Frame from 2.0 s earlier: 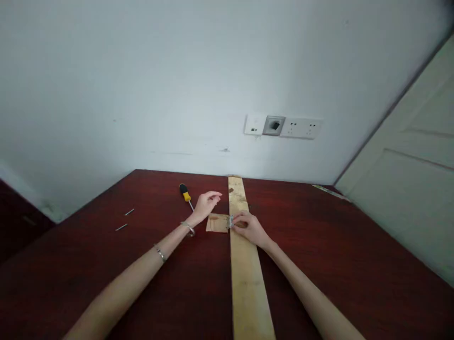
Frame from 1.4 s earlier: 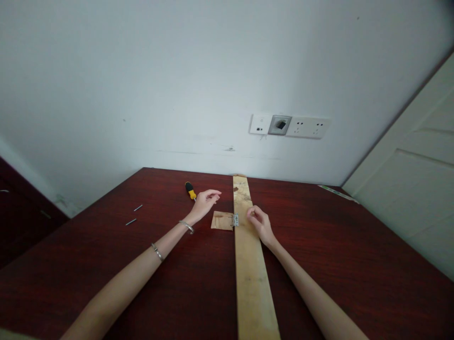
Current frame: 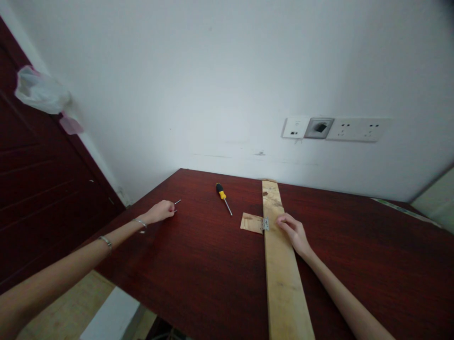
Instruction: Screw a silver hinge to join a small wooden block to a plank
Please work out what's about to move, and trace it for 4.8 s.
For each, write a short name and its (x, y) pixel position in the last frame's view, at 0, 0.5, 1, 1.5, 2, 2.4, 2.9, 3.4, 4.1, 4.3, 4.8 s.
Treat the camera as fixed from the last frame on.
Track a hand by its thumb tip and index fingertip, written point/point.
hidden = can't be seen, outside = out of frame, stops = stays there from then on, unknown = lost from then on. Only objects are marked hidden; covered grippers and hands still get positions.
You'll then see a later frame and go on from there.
silver screw: (175, 211) (228, 197) (265, 203) (270, 207) (270, 208) (270, 209) (272, 210) (273, 213) (270, 213) (267, 212) (264, 216)
left hand: (173, 213)/(171, 215) (227, 199)/(226, 200) (266, 206)/(265, 207) (270, 210)/(269, 211) (269, 210)/(268, 212) (271, 213)/(270, 213) (267, 217)/(266, 211) (259, 238)/(263, 215) (259, 234)/(265, 211) (259, 234)/(265, 209) (260, 234)/(266, 205)
right hand: (278, 222)/(279, 227) (278, 221)/(278, 226) (276, 218)/(277, 222) (275, 208)/(272, 207) (273, 210)/(271, 209) (272, 211)/(272, 211) (273, 211)/(273, 212) (273, 213)/(273, 213) (271, 213)/(270, 213) (269, 212)/(267, 212) (264, 215)/(262, 214)

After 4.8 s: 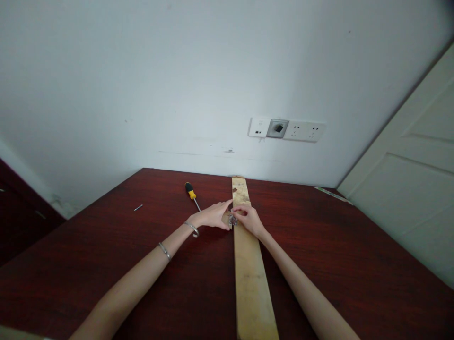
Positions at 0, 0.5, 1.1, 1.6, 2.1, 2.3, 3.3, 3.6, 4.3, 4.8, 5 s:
left hand: (230, 232)/(235, 202) (230, 232)/(234, 198) (230, 231)/(234, 197) (230, 230)/(235, 196) (229, 231)/(234, 198) (229, 231)/(234, 198) (228, 231)/(234, 200) (230, 232)/(234, 200) (148, 200)/(147, 200) (140, 206)/(137, 208) (141, 207)/(137, 208)
right hand: (233, 212)/(231, 211) (232, 212)/(230, 211) (232, 214)/(229, 213) (233, 213)/(231, 214) (232, 214)/(231, 215) (233, 215)/(230, 214) (243, 209)/(239, 208) stops

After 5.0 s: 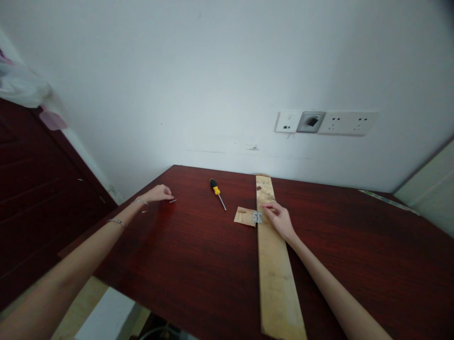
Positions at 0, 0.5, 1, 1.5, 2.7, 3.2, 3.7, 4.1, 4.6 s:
silver screw: (172, 200) (174, 202) (198, 186) (255, 187) (264, 204) (257, 213) stops
left hand: (173, 198)/(170, 198) (169, 204)/(171, 204) (194, 186)/(194, 186) (252, 190)/(251, 190) (256, 213)/(257, 206) (250, 230)/(251, 212) stops
right hand: (265, 208)/(261, 208) (264, 208)/(261, 208) (264, 208)/(261, 208) (266, 204)/(262, 203) (263, 204)/(262, 206) (257, 213)/(256, 213) (255, 215)/(254, 214) stops

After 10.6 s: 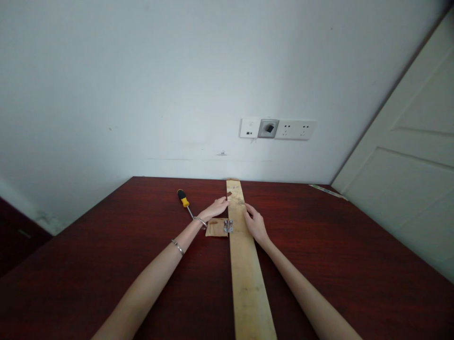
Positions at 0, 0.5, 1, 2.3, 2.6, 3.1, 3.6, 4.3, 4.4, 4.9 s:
black and yellow screwdriver: hidden hidden hidden (187, 205) (186, 202) (214, 191) (240, 199) (256, 204) (255, 204) (252, 206)
left hand: (231, 202)/(232, 202) (231, 202)/(237, 202) (229, 202)/(233, 201) (188, 196)/(179, 194) (185, 191)/(178, 190) (215, 177)/(211, 170) (241, 192)/(236, 178) (228, 185)/(227, 189) (228, 187)/(227, 191) (235, 193)/(239, 200)
right hand: (245, 211)/(241, 204) (243, 211)/(241, 203) (244, 211)/(241, 203) (246, 210)/(242, 206) (248, 208)/(243, 204) (245, 194)/(244, 187) (238, 204)/(238, 189) (254, 193)/(251, 198) (253, 194)/(251, 198) (252, 197)/(248, 201)

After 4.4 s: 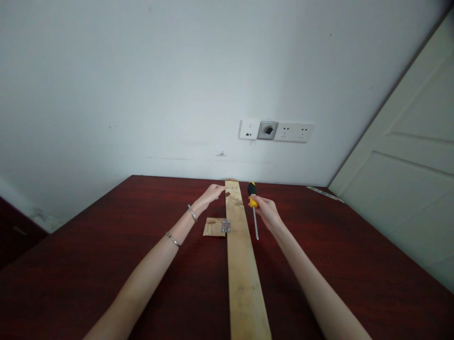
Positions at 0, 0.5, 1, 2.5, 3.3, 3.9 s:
black and yellow screwdriver: (253, 205) (250, 207) (252, 206) (257, 185) (239, 187) (231, 192)
left hand: (226, 187)/(226, 192) (233, 194)/(237, 201) (226, 189)/(236, 197) (231, 198)/(232, 194) stops
right hand: (251, 195)/(249, 199) (250, 198)/(246, 201) (253, 197)/(251, 202) (257, 179)/(256, 179) (238, 190)/(252, 156) (232, 193)/(239, 163)

